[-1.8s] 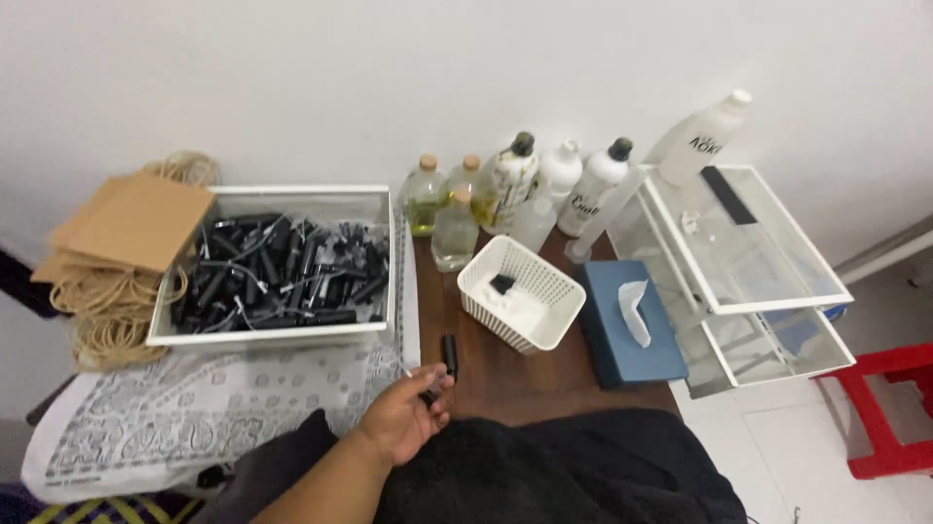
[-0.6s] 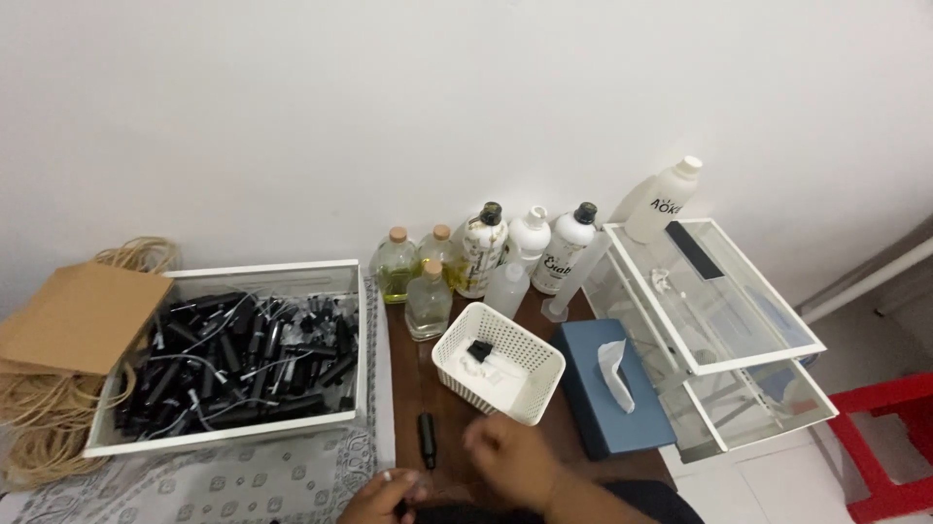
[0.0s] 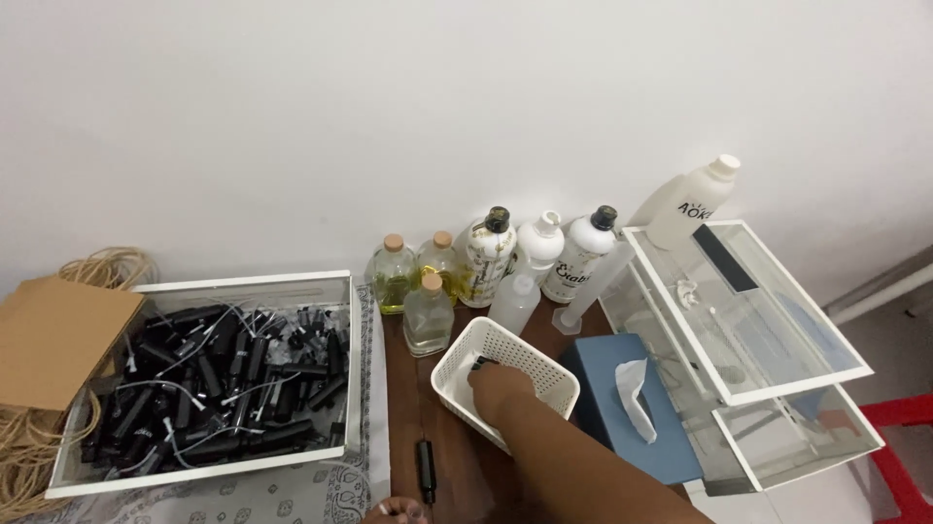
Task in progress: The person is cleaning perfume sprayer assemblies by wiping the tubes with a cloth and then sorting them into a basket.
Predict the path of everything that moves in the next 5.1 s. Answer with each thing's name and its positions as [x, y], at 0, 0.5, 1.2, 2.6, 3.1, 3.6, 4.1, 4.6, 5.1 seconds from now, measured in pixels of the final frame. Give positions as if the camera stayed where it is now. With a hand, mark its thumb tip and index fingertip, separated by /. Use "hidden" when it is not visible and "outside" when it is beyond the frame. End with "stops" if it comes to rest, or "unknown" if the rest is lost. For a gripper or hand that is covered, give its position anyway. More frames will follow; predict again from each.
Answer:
black sprayer pump with dip tube: outside [396, 522] [446, 426] [461, 387] stops
black sprayer pump with curved dip tube: hidden hidden hidden hidden hidden hidden [397, 479] outside outside
crumpled white tissue wad: [505, 437] [545, 501] hidden [522, 521] [523, 521] [525, 520] [524, 511] hidden hidden
small clear plastic sprayer cap: hidden hidden hidden hidden hidden hidden [383, 451] [425, 499] hidden
left hand: [408, 511]/[419, 503] [411, 505]/[415, 499] [488, 451]/[470, 443] [243, 433]/[236, 438] [234, 455]/[244, 435] [207, 406]/[213, 397] [407, 489]/[405, 495] outside outside/[428, 498]
right hand: [484, 390]/[478, 390] [544, 476]/[542, 472] outside outside/[510, 522] unknown

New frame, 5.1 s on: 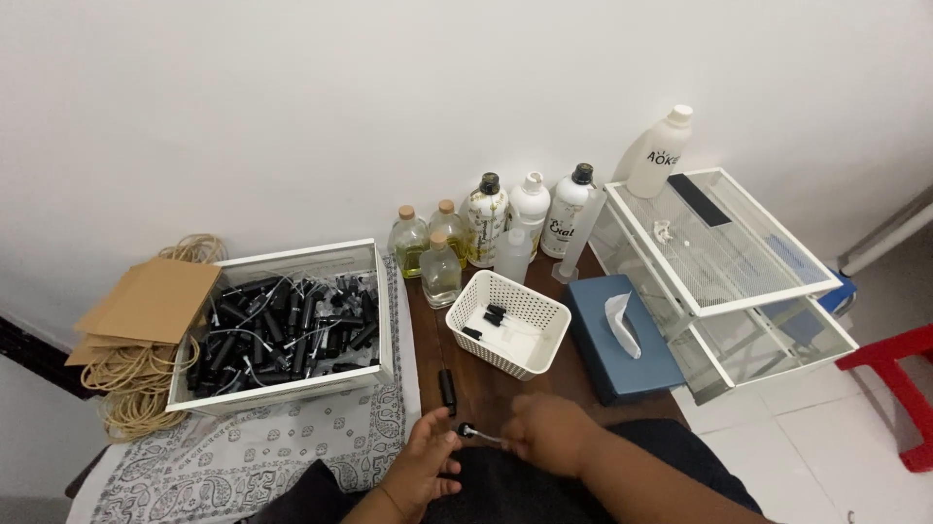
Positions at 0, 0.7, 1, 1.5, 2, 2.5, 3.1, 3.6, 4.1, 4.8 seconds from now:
black sprayer pump with curved dip tube: [472, 432] [443, 426] [457, 429] [457, 433] [464, 442] [470, 447] [460, 440] [465, 446] [470, 453] [438, 424]
crumpled white tissue wad: hidden [515, 396] [471, 422] [463, 425] [469, 427] [492, 400] [526, 355] [473, 429] [522, 376] [494, 434]
left hand: [453, 432]/[449, 413] [434, 421]/[454, 417] [458, 442]/[464, 422] [459, 443]/[464, 429] [464, 452]/[470, 445] [465, 457]/[479, 441] [458, 448]/[469, 437] [466, 460]/[470, 451] [462, 463]/[473, 456] [439, 426]/[446, 416]
right hand: [508, 449]/[514, 442] [519, 401]/[502, 381] [469, 430]/[473, 404] [458, 444]/[451, 423] [465, 433]/[465, 438] [493, 396]/[495, 401] [533, 354]/[524, 350] [469, 432]/[473, 434] [521, 371]/[517, 369] [494, 436]/[488, 432]

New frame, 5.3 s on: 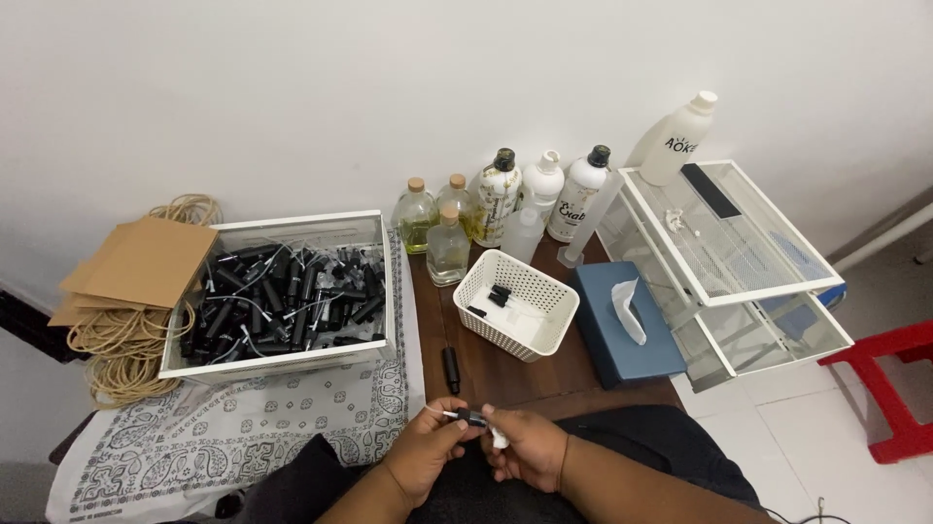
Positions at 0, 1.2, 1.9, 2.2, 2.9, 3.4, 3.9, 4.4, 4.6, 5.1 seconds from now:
black sprayer pump with curved dip tube: [464, 415] [463, 418] [453, 421] [450, 432] [444, 422] [435, 421] stops
crumpled white tissue wad: [499, 438] [495, 450] [502, 428] [496, 430] [482, 433] [477, 414] [473, 421] [470, 415] stops
small clear plastic sprayer cap: [480, 419] hidden [492, 404] [475, 424] [467, 414] [466, 422] hidden hidden hidden hidden
left hand: [465, 425]/[466, 410] [470, 421]/[480, 415] [451, 420]/[460, 413] [467, 419]/[464, 424] [462, 409]/[465, 417] stops
right hand: [483, 406]/[477, 434] [474, 411]/[479, 447] [499, 393]/[471, 403] [481, 416]/[459, 412] [485, 432]/[463, 399] [476, 419]/[474, 413] [480, 425]/[474, 422] [478, 420]/[470, 408] [482, 411]/[476, 408] [468, 421]/[475, 415]

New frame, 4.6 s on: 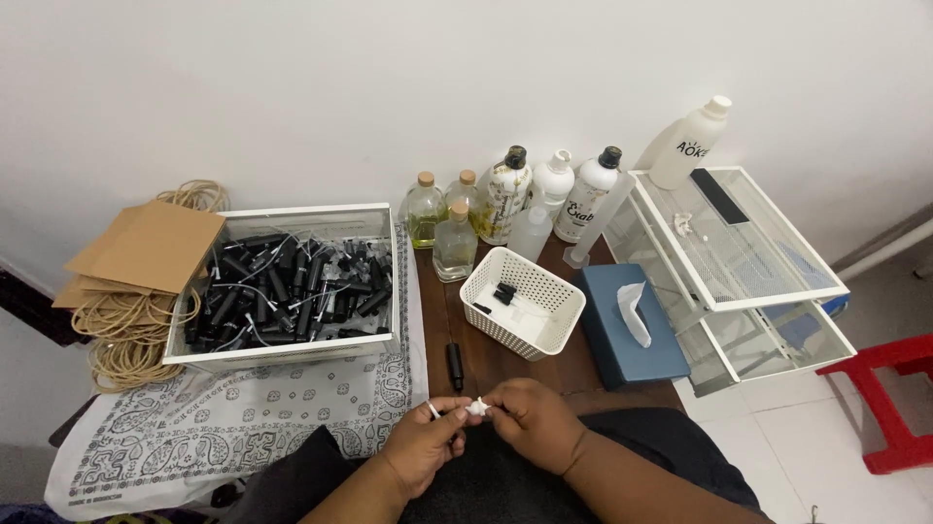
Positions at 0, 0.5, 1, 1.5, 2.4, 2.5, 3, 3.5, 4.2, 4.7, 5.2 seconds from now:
black sprayer pump with curved dip tube: [439, 418] [439, 420] [441, 422] [438, 425] [434, 417] [436, 418] [436, 418] [438, 423] [446, 440] [437, 420] [436, 419]
left hand: [466, 413]/[471, 404] [465, 412]/[471, 407] [465, 412]/[469, 418] [473, 429]/[478, 418] [463, 411]/[468, 400] [466, 415]/[471, 403] [468, 417]/[472, 402] [470, 428]/[474, 412] [470, 433]/[483, 420] [465, 421]/[471, 404] [467, 416]/[471, 407]
right hand: [489, 410]/[483, 407] [475, 420]/[481, 414] [486, 420]/[480, 411] [488, 422]/[489, 427] [481, 430]/[478, 406] [479, 422]/[479, 413] [484, 418]/[481, 411] [486, 424]/[483, 420] [487, 426]/[495, 428] [487, 412]/[495, 418] [482, 421]/[478, 411]

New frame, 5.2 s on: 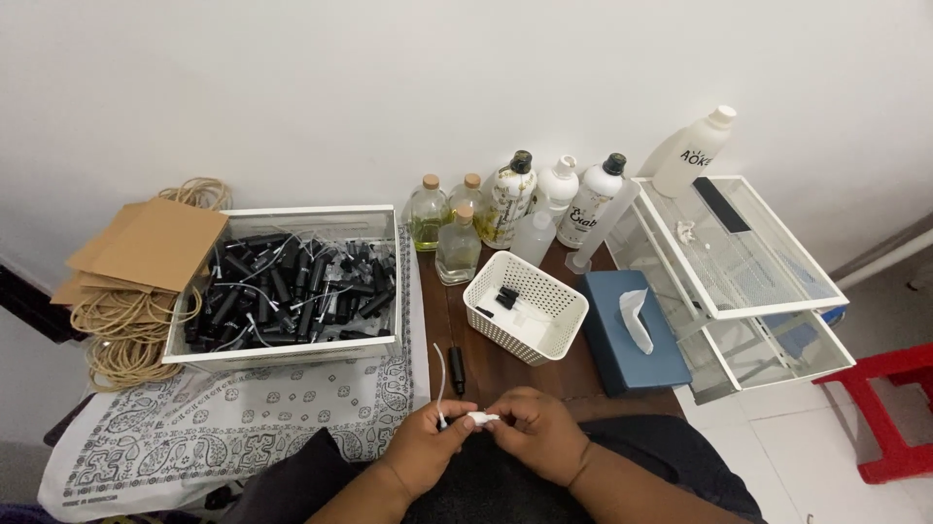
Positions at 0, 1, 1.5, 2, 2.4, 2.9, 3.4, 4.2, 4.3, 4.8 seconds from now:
black sprayer pump with curved dip tube: [442, 422] [443, 425] [444, 425] [435, 416] [439, 419] [439, 418] [464, 445] [476, 430] [480, 433] [469, 436]
crumpled white tissue wad: [483, 418] [482, 422] [484, 423] [490, 411] [487, 413] [529, 408] hidden hidden hidden [513, 432]
left hand: [474, 420]/[477, 411] [476, 423]/[478, 413] [476, 421]/[478, 415] [465, 410]/[469, 403] [470, 416]/[472, 410] [475, 415]/[471, 409] [487, 449]/[488, 437] [468, 431]/[489, 409] [479, 438]/[489, 437] [457, 425]/[456, 432]
right hand: [488, 425]/[485, 415] [491, 424]/[500, 428] [491, 424]/[496, 427] [502, 412]/[508, 414] [485, 421]/[478, 404] [531, 383]/[527, 393] [477, 429]/[472, 428] [493, 403]/[488, 409] stops

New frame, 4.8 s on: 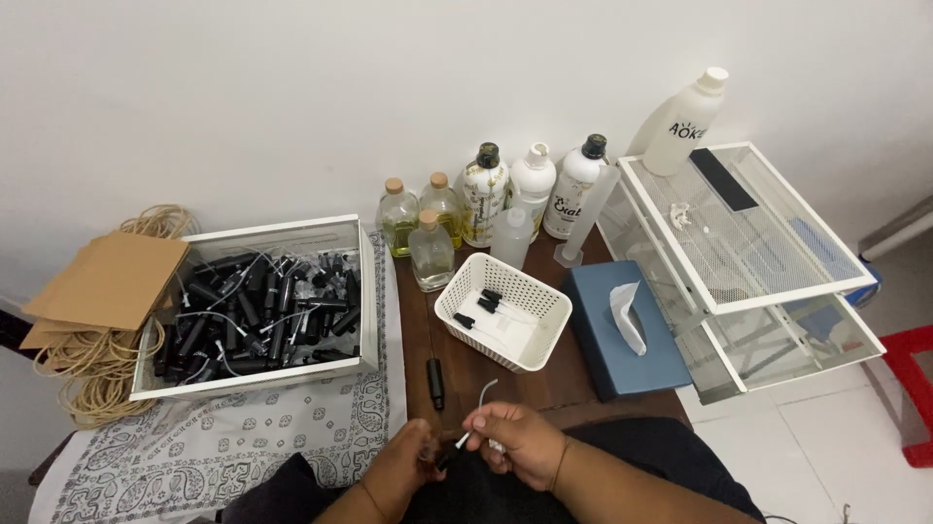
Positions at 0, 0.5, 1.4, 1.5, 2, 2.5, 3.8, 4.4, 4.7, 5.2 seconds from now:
black sprayer pump with curved dip tube: [456, 447] [454, 449] [442, 422] [441, 420] [428, 417] [480, 324] [481, 337] stops
crumpled white tissue wad: [496, 445] [559, 353] [654, 214] [616, 232] [590, 253] stops
left hand: [436, 441]/[433, 449] [456, 449]/[441, 448] unknown
right hand: [473, 418]/[469, 427] [481, 398]/[478, 404] [685, 217]/[704, 202] [660, 254]/[672, 233] [610, 348]/[612, 325] [608, 349]/[611, 327] [609, 352]/[612, 328] stops

